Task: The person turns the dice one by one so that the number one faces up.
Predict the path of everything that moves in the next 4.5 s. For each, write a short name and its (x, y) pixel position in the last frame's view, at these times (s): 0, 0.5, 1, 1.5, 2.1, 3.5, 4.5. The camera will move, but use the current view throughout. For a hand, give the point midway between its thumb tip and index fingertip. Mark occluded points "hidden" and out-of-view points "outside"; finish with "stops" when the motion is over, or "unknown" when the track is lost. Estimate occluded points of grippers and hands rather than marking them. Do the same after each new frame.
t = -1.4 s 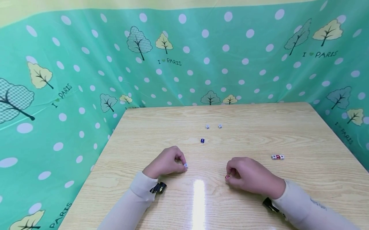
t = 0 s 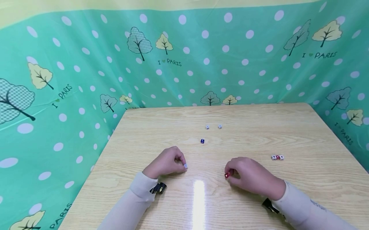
red die: (227, 175) (227, 176) (228, 177) (228, 177) (236, 167) (269, 158) (271, 158)
right hand: (227, 180) (227, 180) (228, 179) (227, 180) (235, 171) (268, 161) (270, 160)

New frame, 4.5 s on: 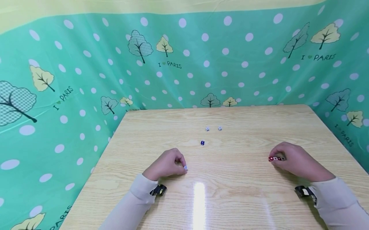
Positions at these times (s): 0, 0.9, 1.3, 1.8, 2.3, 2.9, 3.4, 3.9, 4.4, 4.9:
blue die: (202, 143) (202, 143) (202, 143) (202, 142) (213, 155) (230, 176) (229, 179) stops
right hand: (271, 162) (228, 153) (208, 146) (199, 146) (211, 158) (228, 180) stops

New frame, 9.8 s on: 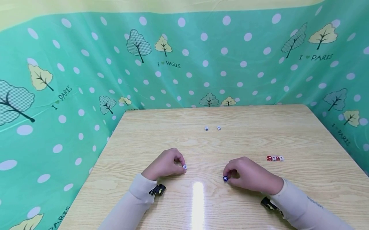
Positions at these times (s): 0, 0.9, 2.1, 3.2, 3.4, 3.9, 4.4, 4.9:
blue die: (225, 179) (227, 179) (248, 163) (264, 158) stops
right hand: (225, 182) (227, 182) (246, 167) (263, 160) (264, 161) (264, 161) (261, 159) (235, 143)

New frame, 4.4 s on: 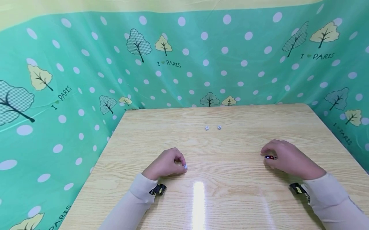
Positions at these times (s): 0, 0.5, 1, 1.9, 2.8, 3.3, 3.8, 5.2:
white die: (219, 128) (219, 128) (219, 126) (231, 157) (234, 172) (234, 174) (231, 176) (231, 177)
right hand: (262, 158) (236, 142) (217, 128) (228, 161) (232, 177) (231, 177) (230, 178) (228, 180)

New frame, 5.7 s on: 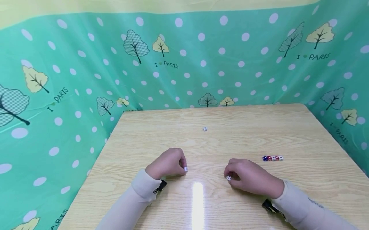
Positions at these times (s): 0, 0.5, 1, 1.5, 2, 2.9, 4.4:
white die: (229, 178) (229, 177) (228, 175) (227, 177) (227, 178) (228, 178) (239, 169)
right hand: (226, 180) (226, 181) (226, 178) (226, 181) (226, 181) (227, 181) (238, 172)

